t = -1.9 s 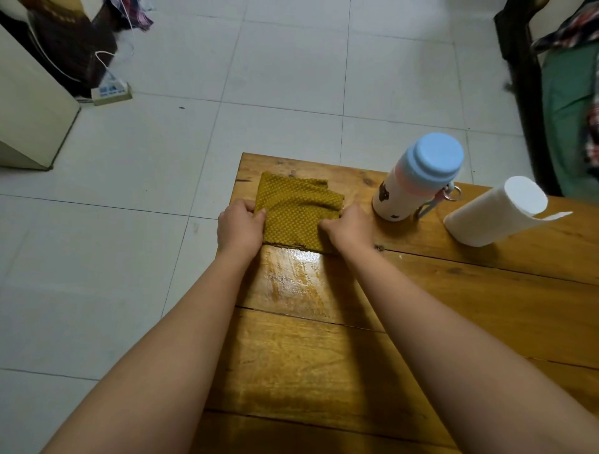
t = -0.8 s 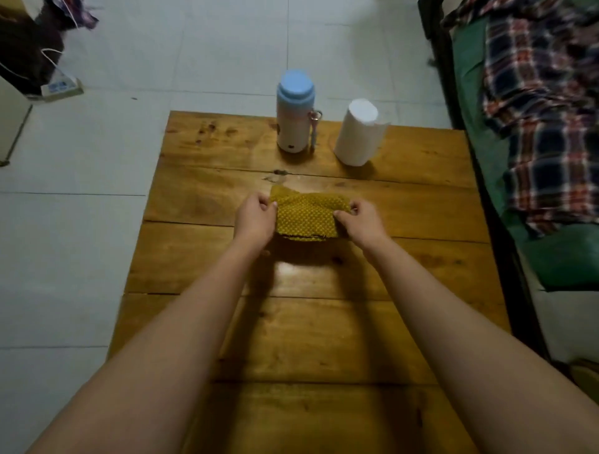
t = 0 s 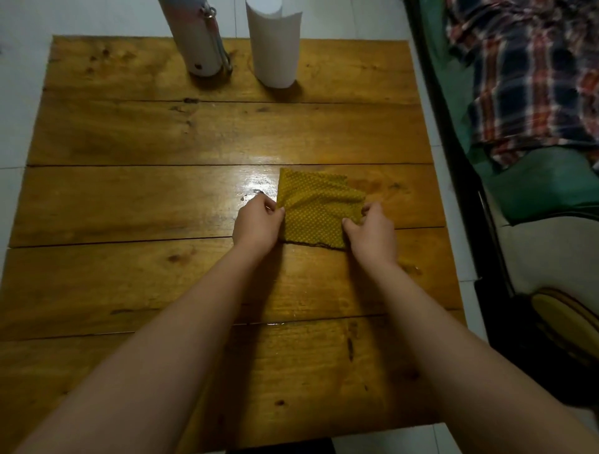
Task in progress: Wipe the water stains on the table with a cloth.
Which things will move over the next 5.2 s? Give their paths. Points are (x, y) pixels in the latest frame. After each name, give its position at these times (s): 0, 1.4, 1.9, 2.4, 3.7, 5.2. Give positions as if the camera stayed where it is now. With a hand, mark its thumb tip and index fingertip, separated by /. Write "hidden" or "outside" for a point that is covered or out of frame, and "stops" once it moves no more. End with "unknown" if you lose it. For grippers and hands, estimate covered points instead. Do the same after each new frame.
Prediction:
mustard yellow cloth: (318, 208) (284, 248) (352, 264) (327, 275) (294, 315) (248, 225)
left hand: (281, 204)/(277, 206) (198, 277)/(192, 245) (188, 294)/(185, 260) (188, 294)/(186, 260) (186, 295)/(184, 261) (148, 269)/(149, 239)
right hand: (347, 216)/(364, 207) (262, 266)/(266, 231) (344, 272)/(351, 242) (281, 271)/(295, 237) (256, 322)/(266, 286) (217, 236)/(227, 205)

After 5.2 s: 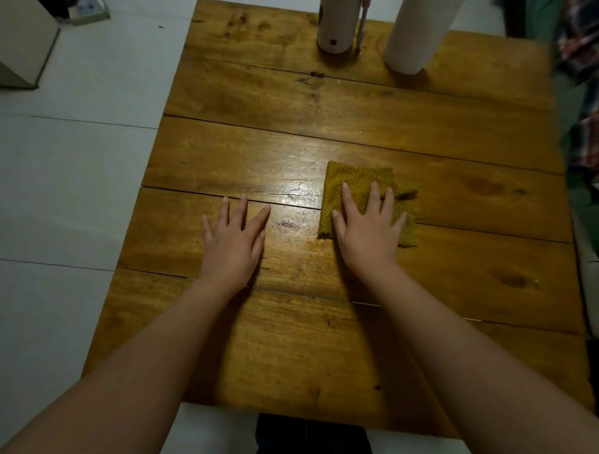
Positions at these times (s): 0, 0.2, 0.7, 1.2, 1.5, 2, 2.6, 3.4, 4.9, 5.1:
mustard yellow cloth: (367, 203) (360, 198) (347, 269) (464, 307) (379, 287) (423, 330) (478, 263) (393, 222) (313, 141) (264, 93)
left hand: (263, 229)/(266, 200) (263, 229)/(267, 201) (281, 237)/(285, 209) (292, 250)/(295, 219) (289, 253)/(293, 225) (303, 256)/(306, 228) (309, 242)/(312, 215) (337, 215)/(328, 192) (274, 130)/(271, 129) (225, 76)/(220, 75)
right hand: (335, 209)/(347, 180) (319, 203)/(332, 174) (303, 288)/(320, 251) (426, 290)/(454, 266) (331, 289)/(352, 254) (380, 334)/(407, 300) (443, 247)/(468, 224) (411, 215)/(411, 188) (340, 120)/(343, 115) (289, 70)/(292, 64)

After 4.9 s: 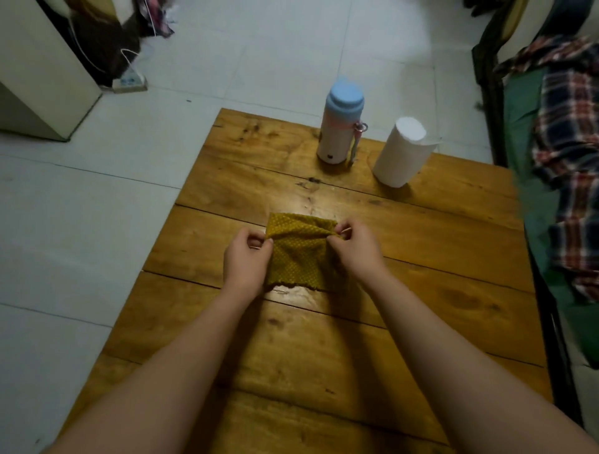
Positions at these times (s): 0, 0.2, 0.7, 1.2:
mustard yellow cloth: (303, 251) (265, 202) (252, 163) (252, 161)
left hand: (269, 238)/(267, 238) (233, 186)/(229, 185) (231, 140)/(227, 138) (222, 151)/(221, 150)
right hand: (329, 233)/(331, 231) (289, 186)/(291, 182) (275, 143)/(276, 141) (280, 155)/(287, 145)

